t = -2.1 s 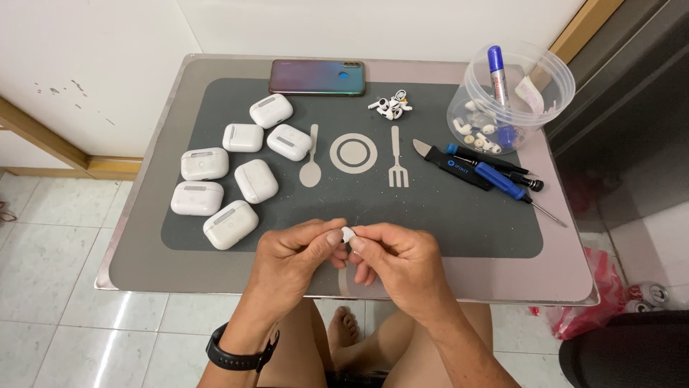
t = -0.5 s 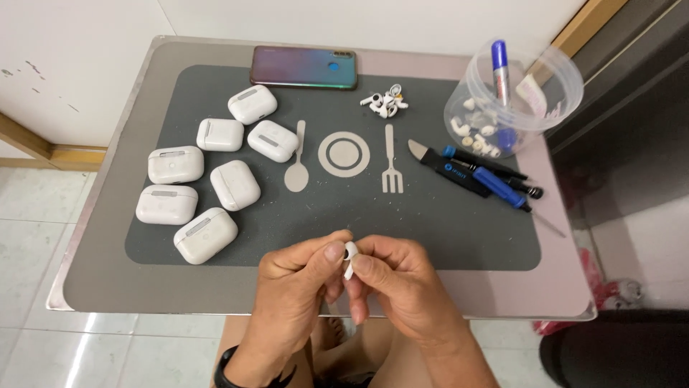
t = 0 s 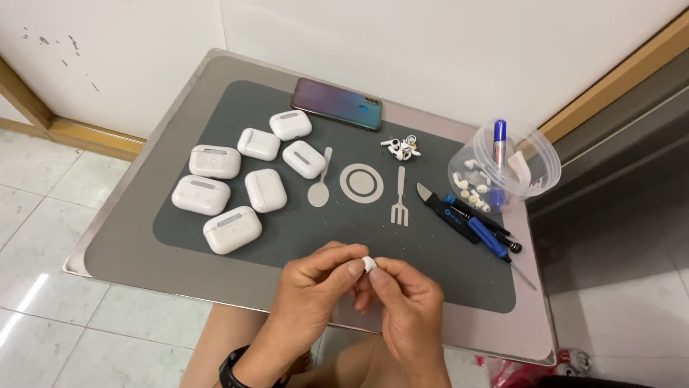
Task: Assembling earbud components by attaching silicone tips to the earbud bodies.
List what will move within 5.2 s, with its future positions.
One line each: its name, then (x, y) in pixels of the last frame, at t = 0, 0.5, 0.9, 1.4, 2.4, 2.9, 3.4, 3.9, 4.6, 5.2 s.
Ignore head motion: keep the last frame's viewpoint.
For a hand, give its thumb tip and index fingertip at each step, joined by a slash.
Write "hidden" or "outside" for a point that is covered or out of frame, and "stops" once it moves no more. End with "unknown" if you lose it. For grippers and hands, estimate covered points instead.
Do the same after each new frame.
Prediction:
left hand: (361, 264)/(372, 257) (366, 280)/(374, 258) (373, 282)/(387, 248) (363, 268)/(377, 243) (371, 285)/(381, 252) (363, 279)/(364, 234) (358, 274)/(365, 239) (362, 281)/(378, 256) (366, 283)/(381, 269) (358, 281)/(370, 271)
right hand: (374, 272)/(361, 267) (374, 277)/(371, 265) (382, 262)/(369, 288) (378, 268)/(372, 257) (376, 277)/(374, 270) (369, 280)/(371, 270) (361, 282)/(367, 271) (371, 282)/(370, 271) (367, 288)/(368, 282) (365, 283)/(362, 279)

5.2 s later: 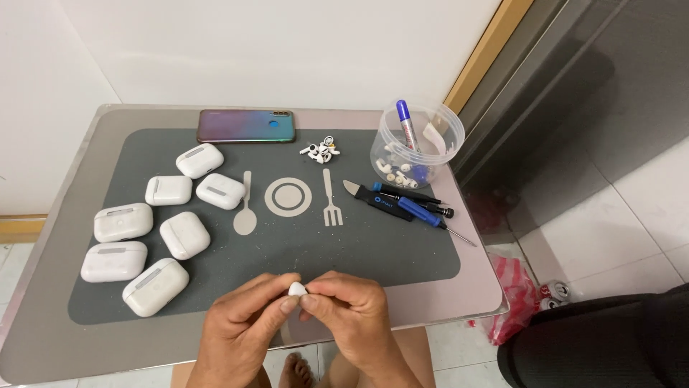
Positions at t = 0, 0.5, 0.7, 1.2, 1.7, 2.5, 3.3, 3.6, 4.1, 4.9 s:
white earbud: (297, 289) (298, 290) (299, 288) (292, 292) (439, 110) hidden hidden hidden hidden hidden
left hand: (294, 300)/(306, 285) (296, 297)/(306, 295) (293, 297)/(307, 282) (294, 296)/(301, 292) (294, 284)/(307, 270) (300, 284)/(310, 274) (298, 283)/(311, 277) (290, 282)/(300, 272) (290, 280)/(300, 267) (292, 290)/(298, 280)
right hand: (302, 299)/(299, 296) (305, 297)/(301, 299) (304, 300)/(300, 297) (293, 304)/(293, 302) (444, 116)/(445, 124) (395, 174)/(404, 174) (400, 131)/(389, 144) (403, 136)/(395, 164) (300, 278)/(293, 274) (311, 278)/(307, 267)

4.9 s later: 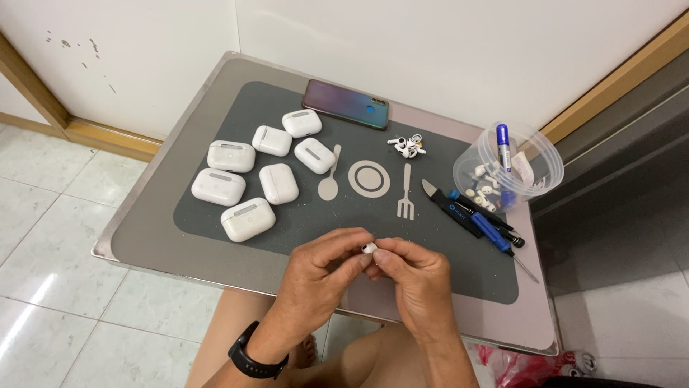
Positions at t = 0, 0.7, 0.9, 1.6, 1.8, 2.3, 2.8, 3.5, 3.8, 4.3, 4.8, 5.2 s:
small white earbud: (369, 248) (376, 254) (377, 256) (380, 257) (378, 257) (375, 253) (375, 247) (376, 248) (376, 248) (387, 241) hidden hidden
left hand: (371, 256)/(378, 249) (373, 262)/(381, 253) (371, 265)/(377, 251) (372, 267)/(382, 252) (375, 267)/(381, 253) (372, 243)/(380, 251) (368, 235)/(381, 245) (372, 238)/(377, 257) (372, 237)/(375, 260) (363, 247)/(370, 252) (378, 250)/(381, 255) (376, 250)/(382, 255)
right hand: (377, 254)/(374, 243) (379, 263)/(381, 256) (382, 266)/(381, 260) (377, 265)/(385, 255) (377, 267)/(382, 259) (383, 254)/(373, 247) (378, 257)/(378, 245) (381, 249)/(374, 248) (380, 250)/(374, 250) (389, 242)/(387, 243) (524, 138)/(520, 145) (400, 153)/(402, 148)

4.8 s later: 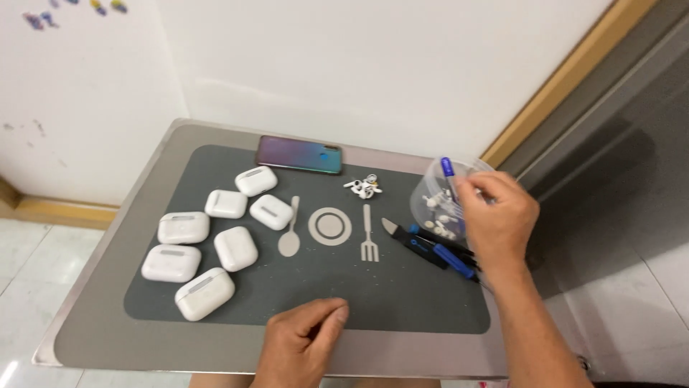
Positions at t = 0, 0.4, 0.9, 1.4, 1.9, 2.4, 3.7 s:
white earbud with split shell: (363, 191) (362, 193) (358, 241) (346, 301) (342, 303) (341, 308) (341, 317)
left hand: (343, 312)/(347, 316) (340, 313)/(347, 317) (314, 295)/(321, 290) (326, 300)/(331, 280) (329, 308)/(335, 296) (334, 316)/(340, 302) (333, 319)/(342, 313)
right hand: (464, 179)/(462, 186) (358, 200)/(359, 194) (360, 247)/(355, 240) (349, 315)/(350, 289) (349, 312)/(351, 310) (347, 320)/(347, 305) (347, 329)/(343, 317)

